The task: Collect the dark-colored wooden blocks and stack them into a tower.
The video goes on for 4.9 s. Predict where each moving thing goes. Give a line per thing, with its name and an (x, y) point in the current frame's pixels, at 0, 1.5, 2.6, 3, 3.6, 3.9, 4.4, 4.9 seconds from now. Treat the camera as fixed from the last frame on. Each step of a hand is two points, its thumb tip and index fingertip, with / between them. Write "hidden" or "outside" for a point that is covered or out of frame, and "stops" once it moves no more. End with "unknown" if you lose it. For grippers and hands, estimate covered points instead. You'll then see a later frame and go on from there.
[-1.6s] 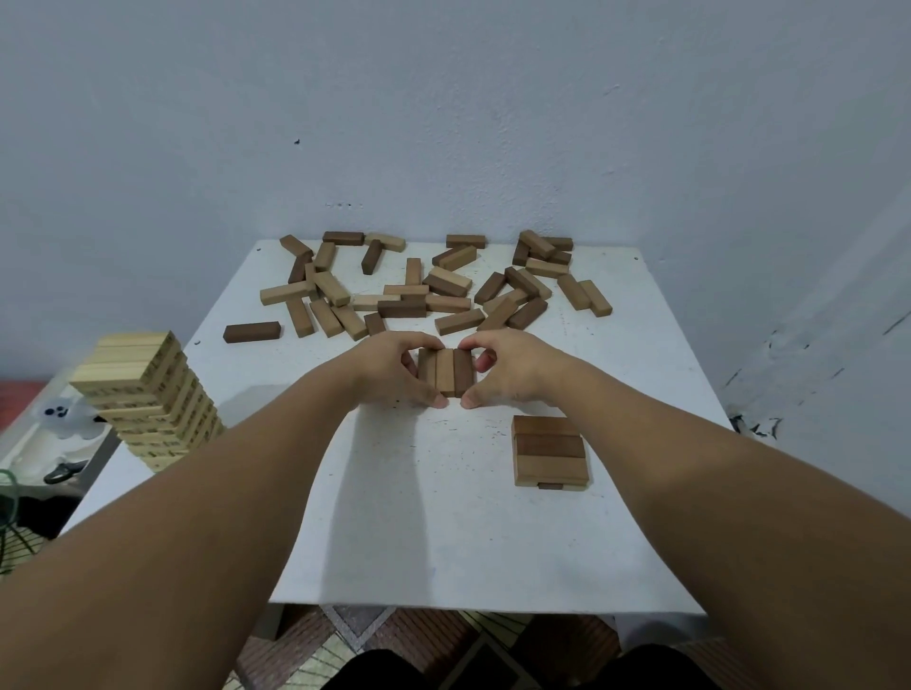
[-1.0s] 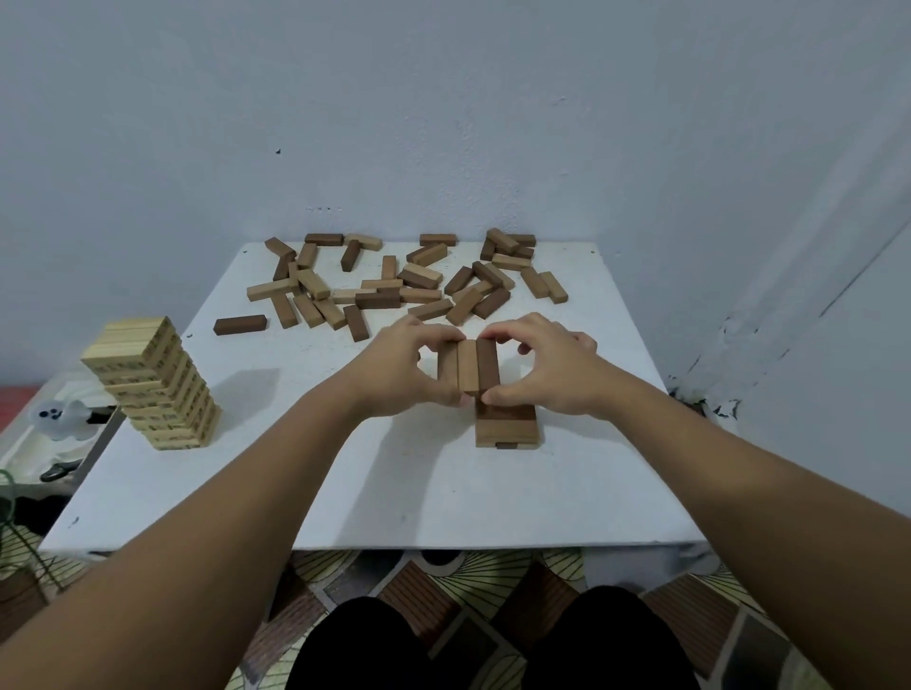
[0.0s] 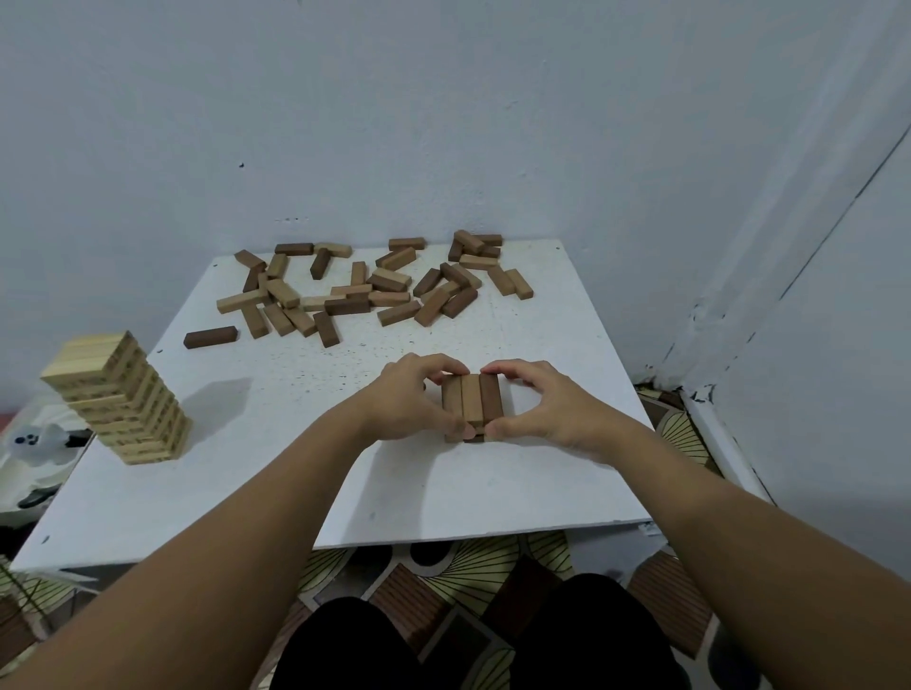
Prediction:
left hand: (470, 429)/(469, 371) (458, 452)/(459, 395) (460, 450)/(456, 374) (456, 449)/(461, 388) (461, 448)/(462, 386) (461, 449)/(460, 388) (442, 450)/(442, 374) (426, 324)/(425, 297)
right hand: (482, 433)/(479, 368) (484, 443)/(484, 376) (482, 439)/(485, 369) (483, 440)/(483, 375) (482, 440)/(482, 375) (481, 439)/(481, 374) (487, 388)/(488, 363) (487, 330)/(474, 312)

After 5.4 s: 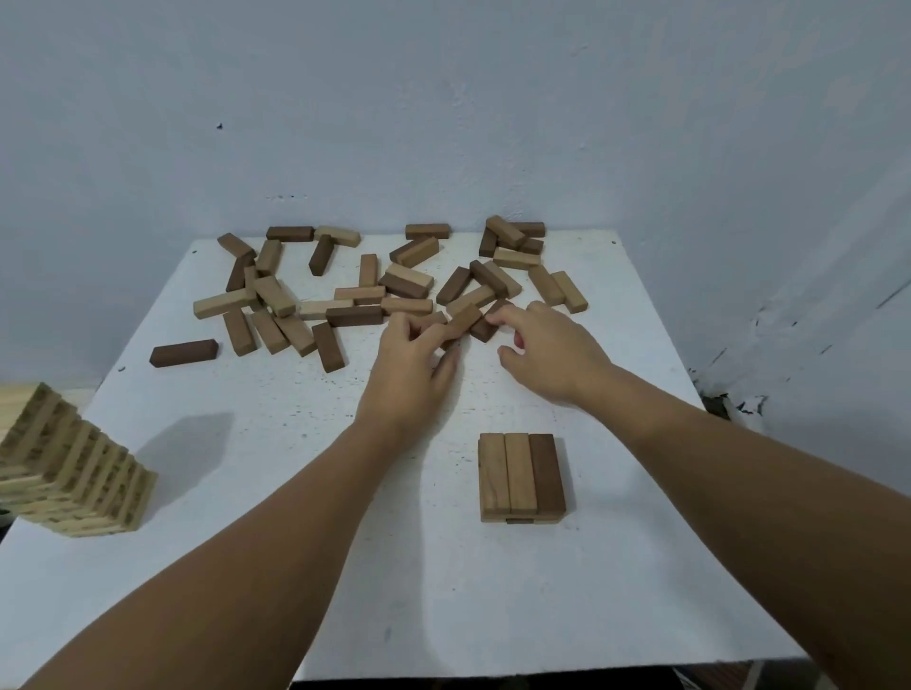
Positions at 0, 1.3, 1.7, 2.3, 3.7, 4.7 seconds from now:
medium brown wooden block: (461, 324) (448, 337) (449, 339) (449, 341) (459, 340) (467, 334)
dark brown wooden block: (490, 322) (467, 339) (469, 340) (469, 342) (467, 356) (472, 349)
dark brown wooden block: (487, 277) (493, 279) (500, 300) (499, 335) (482, 366) (479, 364)
left hand: (457, 346)/(459, 326) (468, 349)/(448, 322) (468, 347)/(447, 325) (473, 352)/(453, 330) (481, 383)/(458, 329) (469, 373)/(436, 334)
right hand: (504, 343)/(490, 318) (508, 295)/(504, 294) (509, 317)/(514, 303) (498, 332)/(505, 325) (496, 353)/(502, 324) (505, 362)/(499, 319)

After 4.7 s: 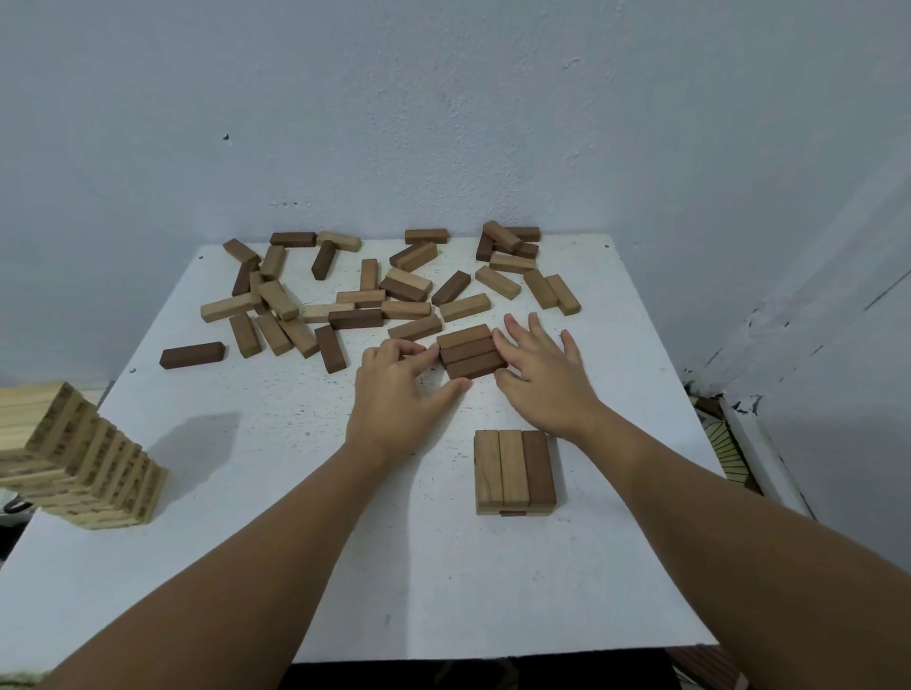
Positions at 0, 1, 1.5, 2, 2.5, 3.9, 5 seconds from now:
medium brown wooden block: (464, 336) (466, 335) (468, 337) (480, 334) (506, 384) (511, 447) (511, 447)
dark brown wooden block: (468, 350) (471, 349) (472, 351) (481, 351) (506, 403) (513, 465) (513, 465)
dark brown wooden block: (475, 364) (476, 365) (476, 368) (482, 368) (506, 420) (514, 485) (513, 488)
left hand: (465, 373)/(435, 336) (470, 376)/(439, 325) (473, 381)/(450, 328) (478, 382)/(466, 319) (491, 441)/(483, 370) (493, 527)/(452, 457) (470, 458)/(475, 433)
right hand: (501, 362)/(495, 321) (489, 365)/(494, 322) (486, 372)/(499, 313) (494, 386)/(498, 323) (520, 441)/(526, 369) (570, 466)/(566, 432) (571, 465)/(548, 433)

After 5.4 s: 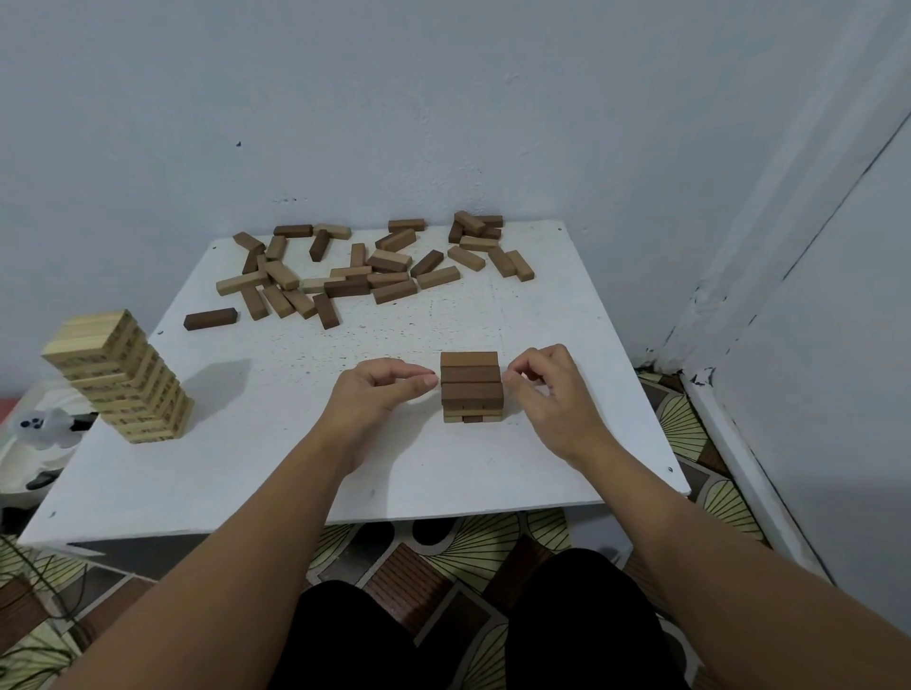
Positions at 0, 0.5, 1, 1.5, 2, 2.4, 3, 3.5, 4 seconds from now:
left hand: (436, 377)/(432, 378) (448, 416)/(441, 353) (455, 411)/(449, 348) (456, 413)/(451, 353) (457, 413)/(452, 354) (457, 411)/(452, 352) (455, 411)/(445, 353) (400, 309)/(395, 295) (391, 304)/(394, 283)
right hand: (506, 377)/(504, 385) (482, 411)/(502, 348) (484, 407)/(499, 346) (486, 404)/(499, 345) (484, 403)/(498, 345) (484, 403)/(498, 345) (515, 368)/(505, 372) (499, 304)/(484, 303) (461, 297)/(440, 264)

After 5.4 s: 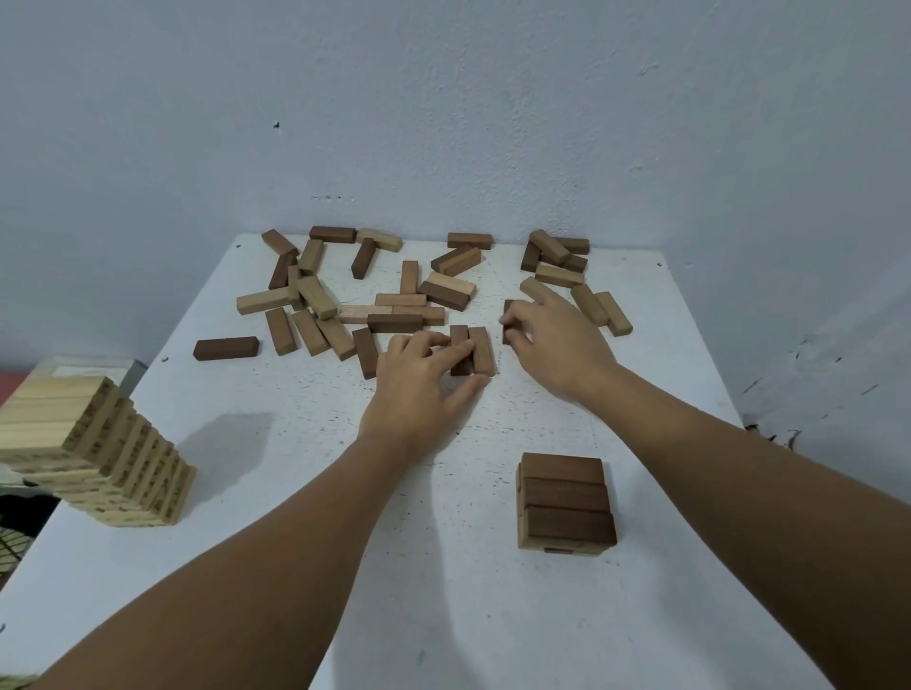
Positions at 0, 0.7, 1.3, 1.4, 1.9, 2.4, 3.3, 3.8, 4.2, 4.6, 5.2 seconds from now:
brown wooden block: (461, 349) (451, 358) (436, 378) (435, 378) (471, 387) (539, 456) (544, 499) (544, 499) (545, 498) (541, 493) (541, 491)
tan wooden block: (483, 350) (468, 364) (453, 385) (454, 386) (496, 393) (570, 463) (575, 504) (575, 504) (574, 501) (571, 496) (570, 493)
dark brown wooden block: (511, 320) (487, 371) (473, 389) (472, 391) (518, 392) (597, 462) (603, 505) (603, 505) (602, 503) stops
left hand: (484, 370)/(468, 336) (464, 380)/(462, 354) (445, 421)/(458, 349) (449, 419)/(458, 352) (489, 434)/(493, 356) (565, 508)/(563, 405) (581, 580)/(563, 405) (550, 577)/(533, 441) (569, 584)/(554, 452) (565, 575)/(548, 457) (569, 572)/(552, 455)
right hand: (511, 327)/(504, 327) (481, 381)/(487, 343) (464, 431)/(469, 359) (464, 427)/(465, 357) (513, 427)/(496, 353) (577, 509)/(563, 412) (591, 559)/(598, 416) (590, 572)/(602, 441) (589, 570)/(596, 453) (587, 564)/(593, 453) (584, 561)/(591, 452)

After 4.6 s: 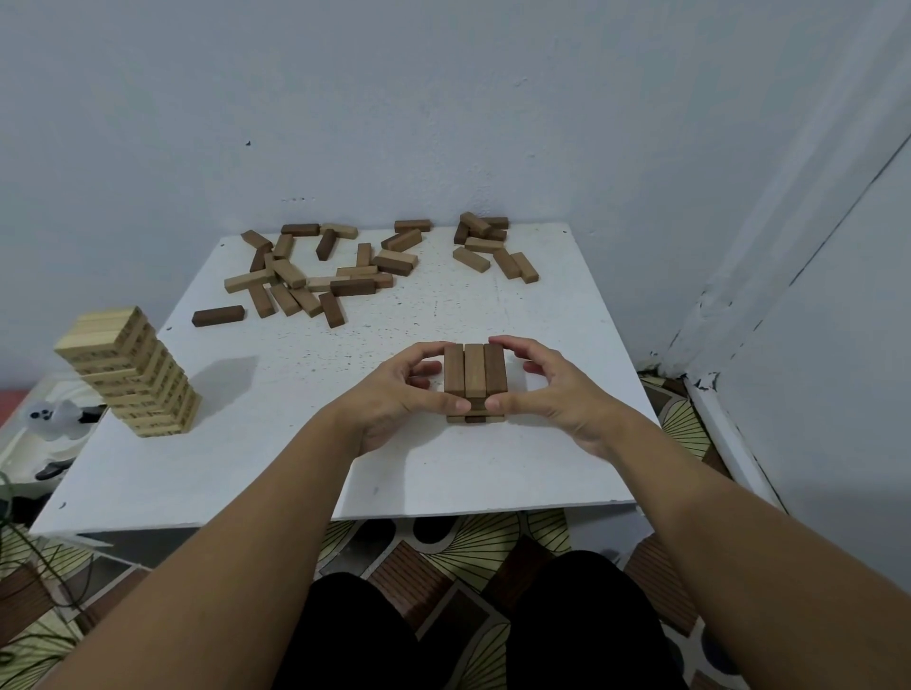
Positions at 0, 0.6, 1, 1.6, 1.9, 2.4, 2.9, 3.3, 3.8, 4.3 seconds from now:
tan wooden block: (471, 259) (471, 259) (471, 259) (471, 259) (471, 259) (470, 259) (473, 261) (480, 272) (478, 281) (465, 276)
medium brown wooden block: (507, 263) (507, 263) (507, 263) (507, 263) (507, 263) (507, 263) (501, 266) (500, 276) (495, 287) (480, 276)
tan wooden block: (525, 266) (525, 266) (525, 266) (525, 266) (525, 266) (525, 266) (524, 265) (521, 263) (509, 281) (494, 275)
left hand: (469, 412)/(463, 352) (471, 409)/(465, 350) (473, 411)/(465, 348) (404, 346)/(404, 330) (415, 312)/(413, 297) (466, 281)/(471, 250) (466, 279)/(471, 255) (484, 284)/(486, 276) (491, 290)/(483, 263) (478, 289)/(482, 265)
right hand: (484, 403)/(489, 339) (482, 403)/(488, 340) (482, 402)/(489, 337) (532, 316)/(502, 330) (504, 306)/(494, 296) (497, 303)/(514, 254) (498, 301)/(504, 247) (505, 276)/(505, 266) (497, 283)/(490, 265) (490, 286)/(479, 282)

